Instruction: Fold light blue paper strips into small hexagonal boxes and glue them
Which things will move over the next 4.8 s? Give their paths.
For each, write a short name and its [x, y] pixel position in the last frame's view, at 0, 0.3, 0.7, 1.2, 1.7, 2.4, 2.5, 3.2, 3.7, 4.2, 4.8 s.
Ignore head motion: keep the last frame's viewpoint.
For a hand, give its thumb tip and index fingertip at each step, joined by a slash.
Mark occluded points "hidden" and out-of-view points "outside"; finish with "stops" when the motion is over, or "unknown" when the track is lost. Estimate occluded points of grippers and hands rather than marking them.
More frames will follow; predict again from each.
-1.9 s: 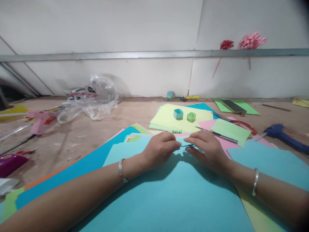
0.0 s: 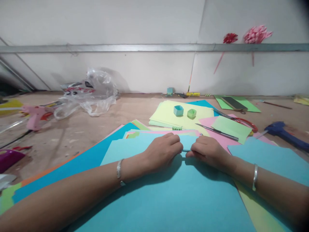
light blue paper strip: [186, 150] [186, 153] [186, 142] [187, 146] [187, 148] [188, 149] [187, 150] [188, 152] [187, 149] stops
left hand: [178, 148]/[177, 152] [179, 151]/[180, 153] [179, 146]/[180, 152] [182, 149]/[184, 152] [183, 153]/[183, 156] [185, 156]/[181, 161] [186, 156]/[181, 162] [185, 155]/[180, 167] [183, 153]/[184, 160] stops
right hand: [187, 153]/[196, 155] [188, 153]/[195, 158] [191, 142]/[192, 144] [193, 146]/[192, 149] [192, 147]/[191, 152] [192, 148]/[193, 153] [192, 148]/[193, 154] [193, 150]/[195, 160] [191, 148]/[189, 151] [192, 148]/[193, 154] [190, 149]/[192, 157]

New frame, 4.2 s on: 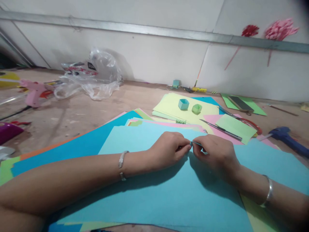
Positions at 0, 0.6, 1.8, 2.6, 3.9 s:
left hand: [187, 146]/[187, 154] [187, 146]/[186, 154] [185, 147]/[189, 146] [187, 138]/[189, 131] [182, 141]/[184, 145]
right hand: [196, 142]/[196, 148] [194, 143]/[195, 151] [194, 141]/[194, 144] [196, 138]/[193, 140] [188, 146]/[190, 144]

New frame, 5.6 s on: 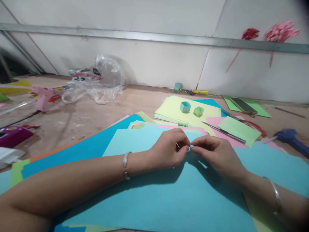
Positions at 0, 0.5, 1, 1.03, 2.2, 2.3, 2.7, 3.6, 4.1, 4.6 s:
left hand: [186, 147]/[189, 150] [187, 150]/[190, 149] [192, 158]/[190, 145] [191, 156]/[190, 143] [192, 147]/[190, 141] [194, 151]/[190, 146] [194, 152]/[190, 151] [193, 147]/[188, 148] [200, 149]/[189, 148] [197, 152]/[190, 151]
right hand: [191, 148]/[191, 147] [192, 147]/[194, 149] [194, 146]/[198, 148] [194, 146]/[198, 148] [194, 142]/[196, 151] [194, 143]/[197, 151] [195, 149]/[198, 156] [191, 151]/[193, 154] stops

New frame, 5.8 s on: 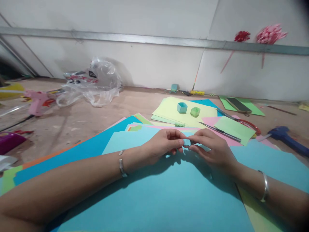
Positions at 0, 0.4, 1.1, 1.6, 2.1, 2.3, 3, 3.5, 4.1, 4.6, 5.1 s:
light blue paper strip: [187, 142] [187, 143] [189, 145] [189, 146] [190, 145] [187, 144] [188, 145] [191, 151] [192, 155] [190, 150] [187, 145]
left hand: [190, 144]/[185, 142] [190, 144]/[186, 139] [193, 150]/[187, 145] [195, 146]/[188, 142] [191, 152]/[188, 146] [189, 146]/[187, 146] [192, 148]/[188, 148] [183, 148]/[187, 152] [181, 148]/[187, 152] [189, 149]/[189, 151] [185, 144]/[184, 148]
right hand: [190, 144]/[186, 141] [190, 145]/[187, 143] [194, 142]/[188, 144] [196, 142]/[191, 145] [194, 142]/[192, 147] [192, 144]/[191, 148] [194, 146]/[193, 149] [192, 149]/[191, 151] [189, 147]/[191, 151] [194, 148]/[192, 152] [191, 146]/[189, 149]

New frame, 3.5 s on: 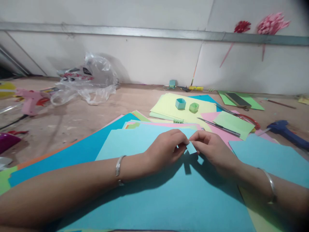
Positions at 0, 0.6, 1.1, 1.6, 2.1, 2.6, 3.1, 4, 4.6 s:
light blue paper strip: [190, 147] [190, 151] [188, 146] [186, 141] [187, 138] [185, 133] [186, 138] [162, 114] [179, 145]
left hand: [181, 145]/[186, 148] [179, 145]/[186, 148] [188, 146]/[188, 147] [183, 141]/[183, 145] [186, 143]/[189, 133] [184, 134]/[183, 129] [185, 140]/[183, 134] [164, 117]/[160, 114] [176, 139]/[180, 139]
right hand: [191, 145]/[190, 147] [188, 143]/[189, 147] [192, 144]/[191, 148] [190, 142]/[188, 145] [189, 139]/[189, 144] [189, 139]/[186, 133] [187, 143]/[186, 139] [211, 113]/[210, 105] [188, 149]/[182, 148]

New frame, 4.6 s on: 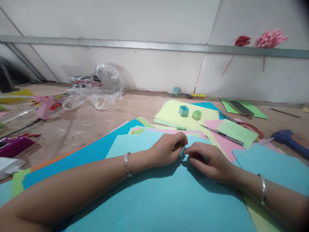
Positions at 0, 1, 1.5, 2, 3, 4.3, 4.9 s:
light blue paper strip: [183, 152] [184, 149] [185, 148] [189, 152] stops
left hand: [181, 147]/[185, 147] [182, 149]/[183, 150] [181, 148]/[185, 147] [185, 151]/[188, 151] [187, 155]/[190, 153] [190, 153]/[190, 148] [189, 155]/[188, 149]
right hand: [193, 157]/[186, 155] [194, 150]/[185, 156] [193, 149]/[188, 152] [195, 152]/[196, 157] [197, 156]/[197, 162] [191, 152]/[193, 149] [191, 153]/[192, 151]

